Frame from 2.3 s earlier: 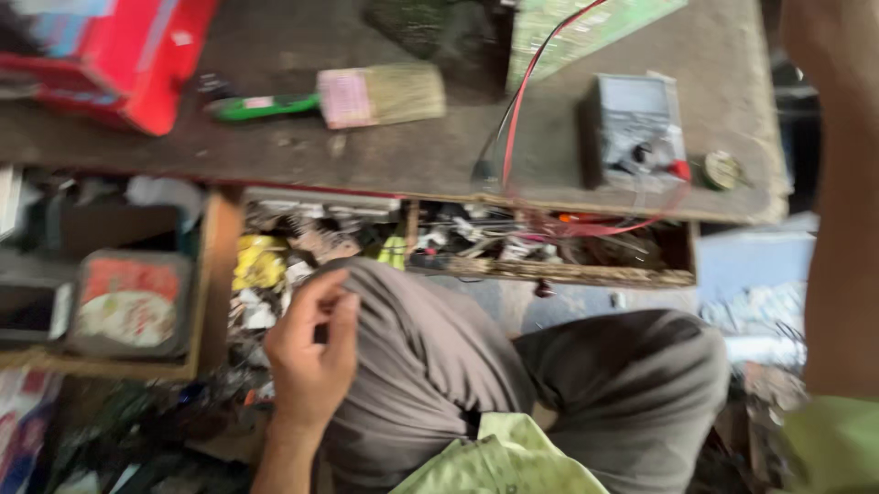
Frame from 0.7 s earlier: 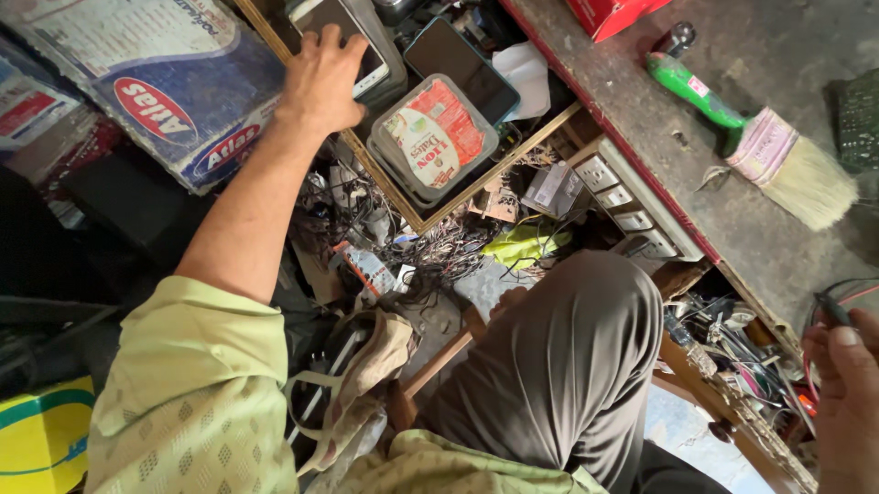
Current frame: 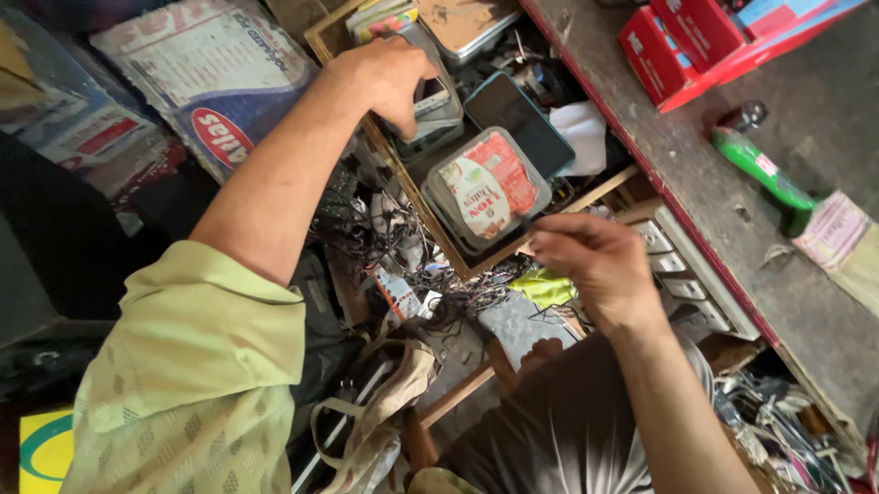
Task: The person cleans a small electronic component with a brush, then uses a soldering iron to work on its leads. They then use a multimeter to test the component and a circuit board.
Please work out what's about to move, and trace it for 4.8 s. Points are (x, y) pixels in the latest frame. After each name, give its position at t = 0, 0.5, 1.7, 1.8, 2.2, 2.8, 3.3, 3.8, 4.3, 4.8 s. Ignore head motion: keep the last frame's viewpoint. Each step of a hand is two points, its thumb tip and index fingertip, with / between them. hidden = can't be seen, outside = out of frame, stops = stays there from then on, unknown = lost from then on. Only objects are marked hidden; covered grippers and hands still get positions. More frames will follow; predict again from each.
white smartphone: (419, 85) (417, 73) (410, 88) (414, 90) (409, 99) (431, 112) stops
small black component: (530, 225) (450, 169) hidden hidden hidden hidden hidden hidden hidden hidden
left hand: (410, 145)/(441, 79) (404, 138)/(429, 97) (413, 160)/(426, 108) (416, 157)/(437, 102) (408, 152)/(443, 87) (718, 317)/(725, 299) outside/(878, 322) outside outside (878, 356)/outside
right hand: (548, 242)/(544, 226) (429, 163)/(429, 153) (481, 234)/(499, 183) (480, 234)/(499, 191) (544, 340)/(598, 285) outside outside outside outside outside

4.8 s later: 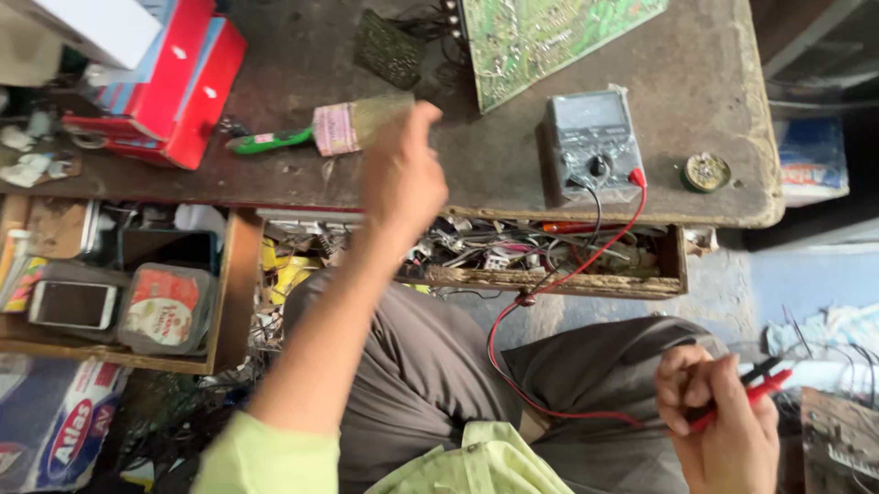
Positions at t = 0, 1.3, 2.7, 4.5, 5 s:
red test probe with lead: (746, 398) (741, 438) (764, 365) (639, 29) (647, 59)
black test probe with lead: (742, 381) (729, 425) (726, 346) (447, 135) (415, 146)
large green circuit board: (543, 36) (543, 36) (543, 36) (524, 21) (513, 45)
left hand: (429, 154)/(431, 113) (414, 41)/(386, 17) (405, 152)/(369, 86) (485, 99)/(473, 97) (449, 113)/(435, 114)
right hand: (738, 359)/(699, 383) (752, 404)/(694, 358) (748, 376)/(732, 343) (621, 12)/outside (613, 69)/(620, 28)

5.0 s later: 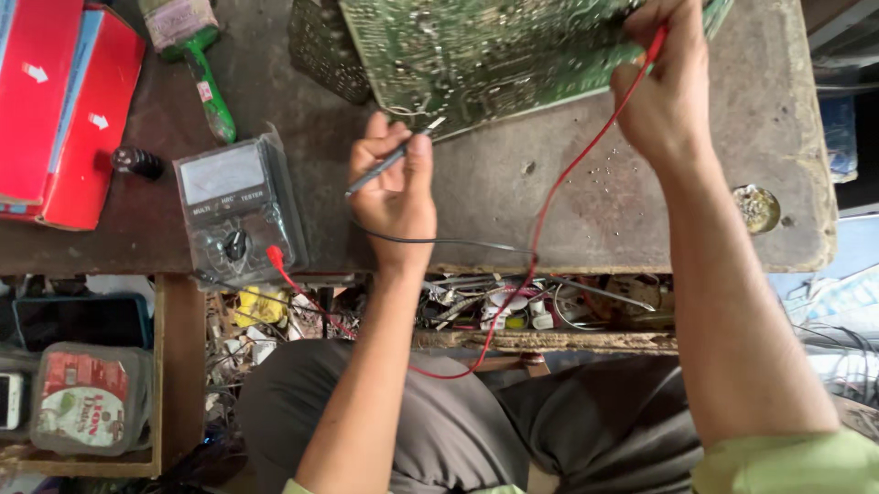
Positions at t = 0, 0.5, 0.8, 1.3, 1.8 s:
red test probe with lead: (657, 41) (651, 119) (675, 101) (668, 115) (653, 109)
black test probe with lead: (385, 165) (366, 190) (371, 179) (394, 192) (486, 169)
large green circuit board: (508, 48) (516, 64) (522, 74) (535, 61) (533, 63)
left hand: (426, 134)/(408, 135) (405, 167)/(387, 163) (410, 158)/(390, 157) (431, 159)/(401, 158) (515, 148)/(496, 154)
right hand: (627, 66)/(640, 15) (602, 138)/(628, 116) (637, 120)/(652, 100) (620, 133)/(641, 120) (623, 125)/(634, 109)

